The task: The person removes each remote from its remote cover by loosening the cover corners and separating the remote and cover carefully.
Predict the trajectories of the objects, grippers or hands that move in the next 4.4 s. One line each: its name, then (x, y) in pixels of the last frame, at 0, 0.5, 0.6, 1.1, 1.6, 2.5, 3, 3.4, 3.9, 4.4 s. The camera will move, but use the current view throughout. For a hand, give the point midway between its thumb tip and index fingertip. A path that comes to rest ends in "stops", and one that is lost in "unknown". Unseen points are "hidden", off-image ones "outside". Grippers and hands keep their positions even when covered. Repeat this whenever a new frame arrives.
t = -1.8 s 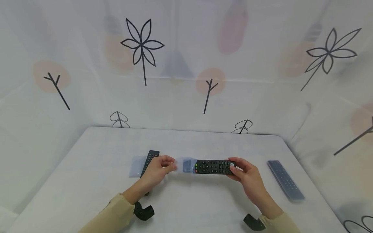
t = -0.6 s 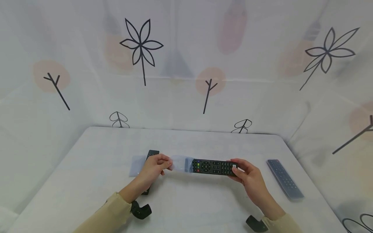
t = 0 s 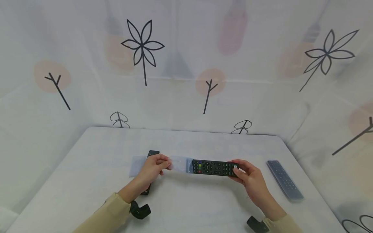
black remote with white label: (213, 168) (216, 165) (216, 165) (221, 164) (220, 166) (216, 172) (212, 174) (206, 177) (202, 180) (198, 178)
translucent silicone remote cover: (178, 164) (178, 162) (178, 161) (170, 159) (166, 160) (161, 176) (161, 172) stops
left hand: (175, 162) (174, 162) (173, 161) (168, 159) (166, 158) (170, 165) (170, 162) stops
right hand: (238, 165) (241, 165) (242, 164) (248, 164) (246, 165) (241, 168) (237, 168) (232, 169) (226, 170) (221, 170)

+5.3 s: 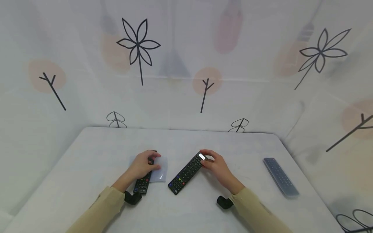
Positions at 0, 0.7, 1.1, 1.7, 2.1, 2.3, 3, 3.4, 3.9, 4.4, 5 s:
black remote with white label: (187, 173) (182, 171) (180, 173) (176, 174) (173, 172) stops
right hand: (206, 157) (196, 156) (192, 157) (184, 157) (181, 156) (181, 155) (189, 153) (203, 153) (229, 155) (255, 156) (283, 162)

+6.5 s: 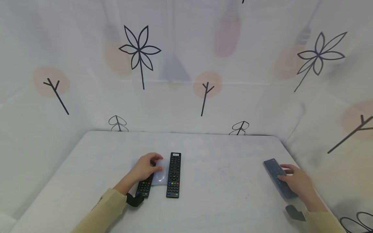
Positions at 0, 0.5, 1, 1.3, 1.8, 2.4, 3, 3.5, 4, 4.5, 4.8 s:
black remote: (280, 179) (275, 177) (263, 176) (255, 177) (240, 178) (217, 180) (203, 181) (200, 184) (198, 182) (196, 176) (197, 170)
translucent silicone remote cover: (281, 180) (276, 178) (264, 178) (256, 178) (240, 179) (217, 182) (204, 182) (200, 184) (198, 182) (196, 176) (197, 170)
left hand: (167, 165) (167, 164) (167, 163) (169, 161) (176, 160) (191, 164) (198, 164) (201, 165) (198, 166) (193, 160) (190, 157)
right hand: (288, 173) (285, 171) (271, 169) (262, 170) (246, 171) (222, 171) (209, 172) (203, 177) (201, 177) (205, 174) (211, 171)

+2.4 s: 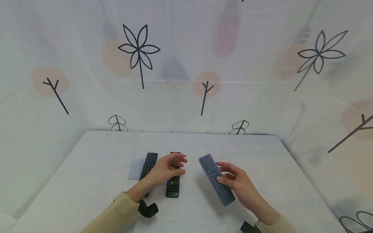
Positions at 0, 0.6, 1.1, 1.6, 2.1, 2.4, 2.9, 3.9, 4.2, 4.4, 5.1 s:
black remote: (216, 180) (203, 180) (199, 184) (197, 182) (196, 175) (196, 170) (200, 161) (206, 168) (201, 172) (199, 172) (199, 175)
translucent silicone remote cover: (217, 181) (203, 182) (199, 184) (197, 182) (196, 175) (196, 170) (200, 161) (204, 168) (199, 172) (198, 174) (198, 180)
left hand: (190, 164) (198, 164) (200, 165) (198, 165) (192, 160) (189, 157) (188, 159) (200, 177) (202, 175) (202, 170) (203, 166)
right hand: (222, 171) (208, 171) (203, 176) (200, 176) (204, 174) (210, 170) (222, 167) (219, 163) (212, 166) (210, 167) (206, 167)

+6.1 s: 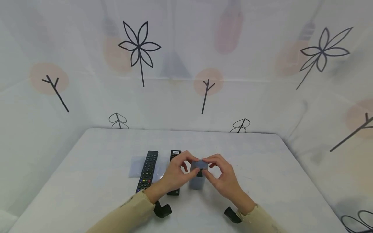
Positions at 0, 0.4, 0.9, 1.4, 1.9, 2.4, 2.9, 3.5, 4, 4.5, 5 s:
right hand: (208, 167) (207, 167) (207, 164) (209, 163) (210, 163) (211, 164) (212, 164) (214, 161) (213, 160) (211, 161) (209, 160)

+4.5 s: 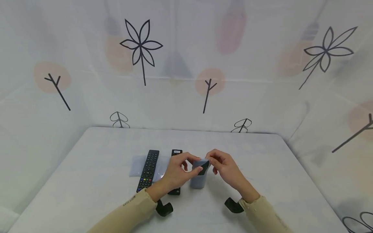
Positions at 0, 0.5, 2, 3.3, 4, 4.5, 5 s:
left hand: (206, 165) (205, 165) (206, 163) (203, 163) (202, 161) stops

